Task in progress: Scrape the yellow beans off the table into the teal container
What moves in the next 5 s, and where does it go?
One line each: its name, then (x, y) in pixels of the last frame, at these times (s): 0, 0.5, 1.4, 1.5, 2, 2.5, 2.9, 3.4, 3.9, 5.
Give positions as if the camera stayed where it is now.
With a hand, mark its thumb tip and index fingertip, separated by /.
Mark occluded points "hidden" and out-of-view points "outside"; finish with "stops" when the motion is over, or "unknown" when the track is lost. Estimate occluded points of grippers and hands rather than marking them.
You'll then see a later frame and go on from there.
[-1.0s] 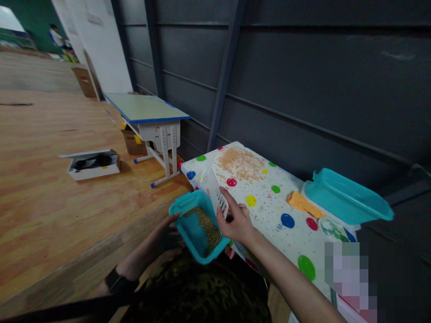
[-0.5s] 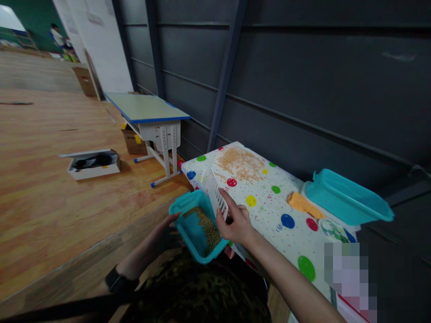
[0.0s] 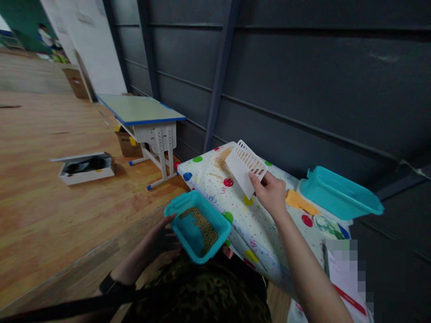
white slotted plastic scraper: (245, 167) (224, 168) (220, 167) (220, 167) (219, 172) (217, 173) (218, 172) (217, 175) (216, 176) (217, 178)
right hand: (249, 174)/(249, 180) (234, 177)/(239, 186) (232, 174)/(236, 183) (232, 174)/(236, 183) (229, 177)/(236, 186) (229, 177)/(235, 185) (228, 177)/(234, 186) (227, 179)/(236, 189) (227, 179)/(235, 188) (226, 184)/(231, 190)

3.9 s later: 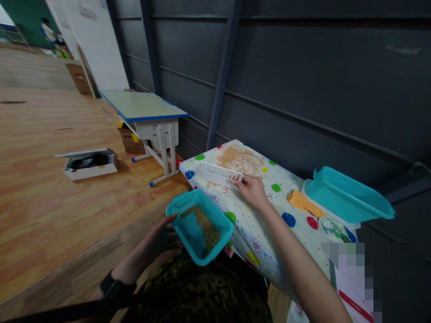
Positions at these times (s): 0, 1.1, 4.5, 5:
white slotted plastic scraper: (219, 175) (220, 177) (230, 173) (245, 173)
right hand: (230, 179)/(238, 188) (230, 183)/(235, 189) (237, 176)/(242, 184) (254, 180)/(258, 184)

